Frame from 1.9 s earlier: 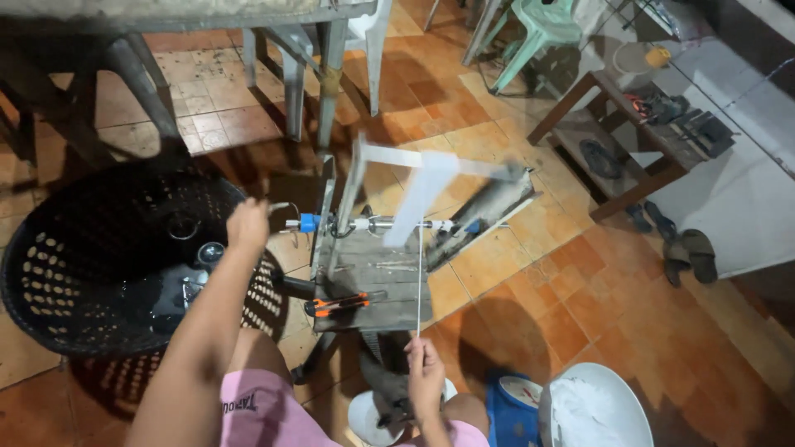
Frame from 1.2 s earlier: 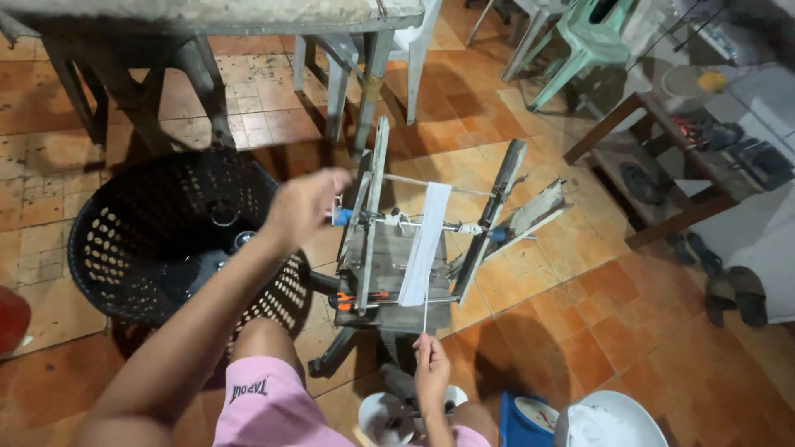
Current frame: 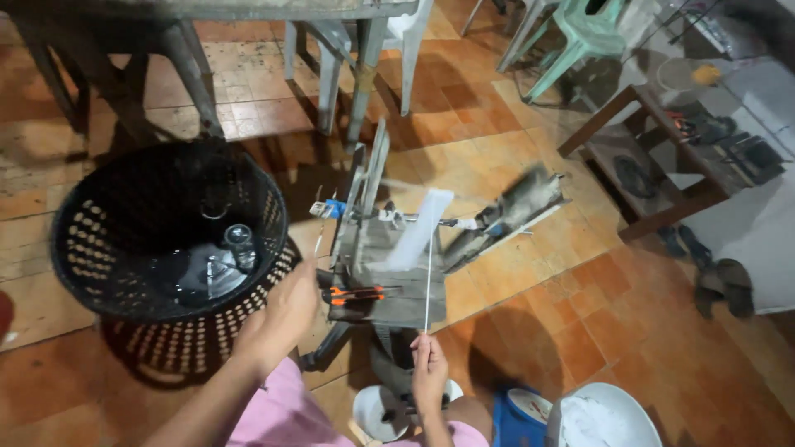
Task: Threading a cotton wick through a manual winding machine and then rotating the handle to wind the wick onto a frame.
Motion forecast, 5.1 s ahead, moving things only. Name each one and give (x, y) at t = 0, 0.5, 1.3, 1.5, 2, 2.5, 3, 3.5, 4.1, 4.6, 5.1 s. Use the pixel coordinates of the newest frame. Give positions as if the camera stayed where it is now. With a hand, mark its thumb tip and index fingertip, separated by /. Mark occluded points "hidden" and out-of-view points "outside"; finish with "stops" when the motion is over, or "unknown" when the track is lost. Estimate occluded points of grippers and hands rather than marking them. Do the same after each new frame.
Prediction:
metal winding frame: (425, 223) (427, 232) (424, 223) (428, 219) (422, 226) (454, 212) (429, 221) (429, 235) (454, 210) (428, 221) (433, 222)
thin metal crank handle: (319, 238) (331, 175) (321, 241) (318, 236) (331, 166) (320, 185) (319, 236) (323, 167) (327, 184) (322, 239) (327, 210)
white cotton wick: (429, 283) (425, 319) (430, 291) (430, 281) (419, 315) (444, 285) (431, 283) (434, 326) (452, 286) (433, 277) (434, 284)
left hand: (308, 265)/(320, 264) (339, 141)/(341, 125) (310, 270)/(312, 269) (296, 278)/(307, 256) (341, 133)/(346, 121) (304, 183)/(313, 177) (299, 273)/(311, 256) (322, 125)/(331, 106) (319, 185)/(333, 170) (308, 282)/(318, 268) (343, 202)/(343, 220)

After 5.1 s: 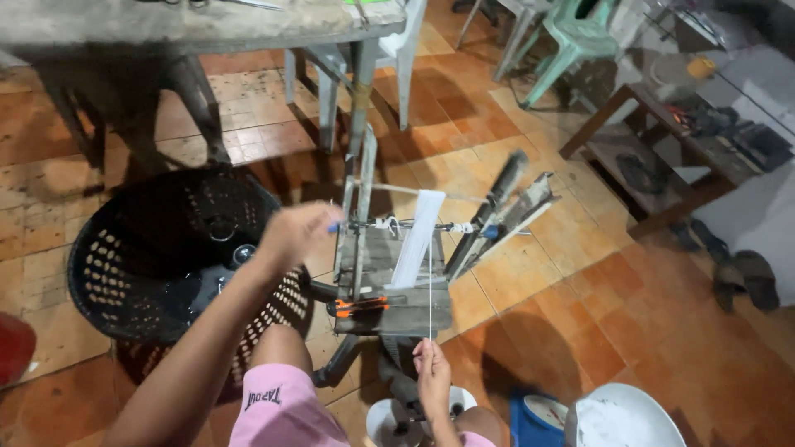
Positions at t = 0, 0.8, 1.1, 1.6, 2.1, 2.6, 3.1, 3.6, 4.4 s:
metal winding frame: (420, 230) (423, 250) (433, 252) (420, 220) (423, 227) (419, 221) (444, 234) (437, 226) (428, 245)
thin metal crank handle: (324, 225) (328, 179) (327, 187) (320, 246) (323, 242) (335, 197) (324, 190) (320, 253) (315, 170)
white cotton wick: (431, 292) (439, 333) (448, 320) (430, 300) (429, 286) (428, 291) (446, 291) (432, 281) (440, 320)
left hand: (332, 215)/(334, 232) (325, 162)/(340, 148) (322, 166)/(340, 162) (318, 258)/(320, 266) (324, 275)/(327, 261) (333, 202)/(337, 205) (314, 189)/(330, 168) (316, 284)/(311, 270) (311, 146)/(316, 140)

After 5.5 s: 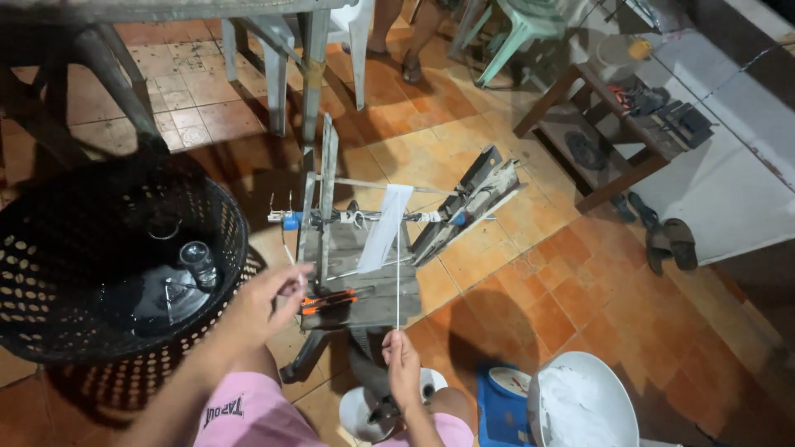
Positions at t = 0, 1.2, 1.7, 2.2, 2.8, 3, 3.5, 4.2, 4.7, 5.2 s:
metal winding frame: (388, 220) (397, 199) (390, 225) (388, 224) (420, 213) (389, 205) (394, 222) (399, 200) (398, 221) (390, 229)
thin metal crank handle: (288, 251) (260, 215) (281, 255) (271, 176) (283, 198) (275, 238) (286, 213) (276, 221) (297, 256) (280, 171)
white cotton wick: (399, 279) (417, 267) (409, 281) (406, 295) (428, 281) (410, 282) (404, 302) (421, 265) (416, 278) (415, 309)
left hand: (296, 291)/(312, 266) (246, 230)/(246, 224) (279, 301)/(280, 287) (269, 150)/(265, 147) (280, 193)/(289, 178) (278, 262)/(279, 262) (291, 230)/(288, 245) (259, 221)/(269, 214) (304, 290)/(312, 281) (278, 141)/(279, 132)
right hand: (397, 334)/(386, 350) (414, 334)/(402, 352) (409, 337)/(397, 353) (409, 334)/(397, 352) (416, 340)/(402, 354) (412, 340)/(400, 355) (408, 337)/(396, 353) (417, 337)/(403, 353) stops

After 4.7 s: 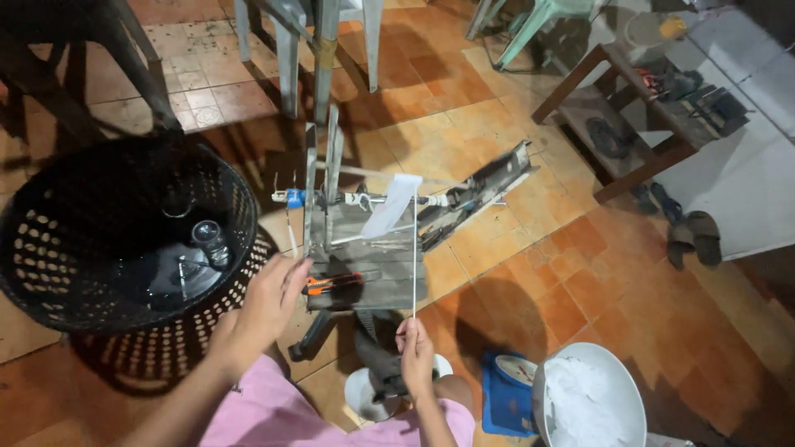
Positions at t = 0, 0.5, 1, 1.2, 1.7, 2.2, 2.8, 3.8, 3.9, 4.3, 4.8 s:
metal winding frame: (395, 201) (387, 209) (408, 183) (389, 204) (390, 201) (401, 199) (382, 198) (390, 207) (394, 206) (395, 226) (399, 209)
thin metal crank handle: (292, 233) (276, 146) (279, 189) (282, 232) (277, 179) (292, 250) (281, 174) (298, 242) (287, 254) (221, 204) (297, 232)
white cotton wick: (415, 261) (413, 291) (431, 253) (414, 280) (406, 266) (395, 256) (399, 261) (390, 264) (391, 256) (402, 305) (391, 280)
left hand: (298, 268)/(307, 259) (273, 116)/(274, 106) (270, 202)/(284, 182) (279, 257)/(284, 256) (278, 163)/(285, 166) (262, 212)/(291, 211) (292, 189)/(299, 175) (299, 262)/(306, 260) (294, 260)/(301, 259) (279, 211)/(245, 188) (313, 220)/(307, 207)
right hand: (413, 322)/(401, 338) (416, 318)/(404, 336) (419, 320)/(404, 335) (417, 322)/(403, 338) (401, 320)/(390, 337) (394, 320)/(385, 340) (391, 321)/(381, 339) (388, 305)/(376, 321) (387, 308)/(376, 324) (399, 318)/(388, 335) (400, 323)/(389, 341)

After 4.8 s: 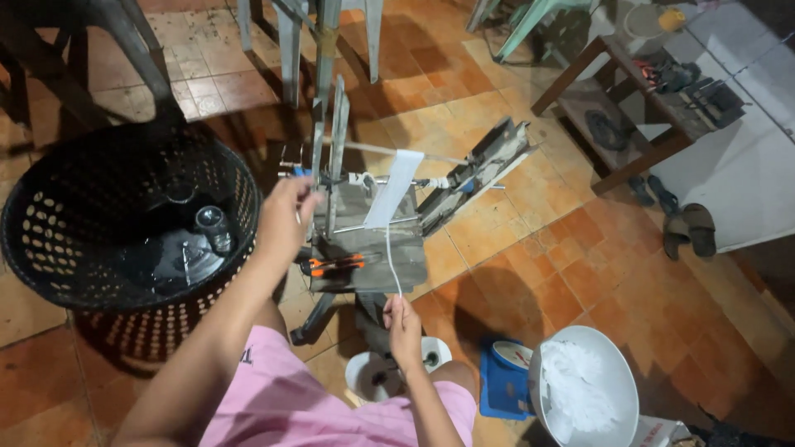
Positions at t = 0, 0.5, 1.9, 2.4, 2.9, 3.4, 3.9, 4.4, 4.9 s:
metal winding frame: (397, 186) (396, 184) (384, 171) (408, 198) (402, 178) (383, 181) (382, 201) (396, 159) (369, 181)
thin metal crank handle: (298, 209) (295, 164) (284, 140) (273, 142) (275, 207) (278, 167) (281, 127) (269, 175) (267, 186)
white cotton wick: (390, 258) (392, 271) (388, 266) (409, 252) (394, 233) (392, 245) (395, 258) (395, 220) (384, 238)
left hand: (314, 197)/(308, 184) (307, 166)/(310, 157) (290, 136)/(298, 118) (256, 127)/(270, 112) (251, 266)/(263, 228) (293, 168)/(296, 170) (285, 87)/(293, 79) (254, 186)/(260, 184) (274, 217)/(278, 216)
right hand: (399, 300)/(388, 317) (396, 300)/(387, 318) (386, 287)/(376, 304) (391, 291)/(380, 307) (390, 283)/(380, 301) (389, 278)/(379, 295) (396, 268)/(384, 287) (397, 266)/(384, 284) (387, 269)/(378, 288)

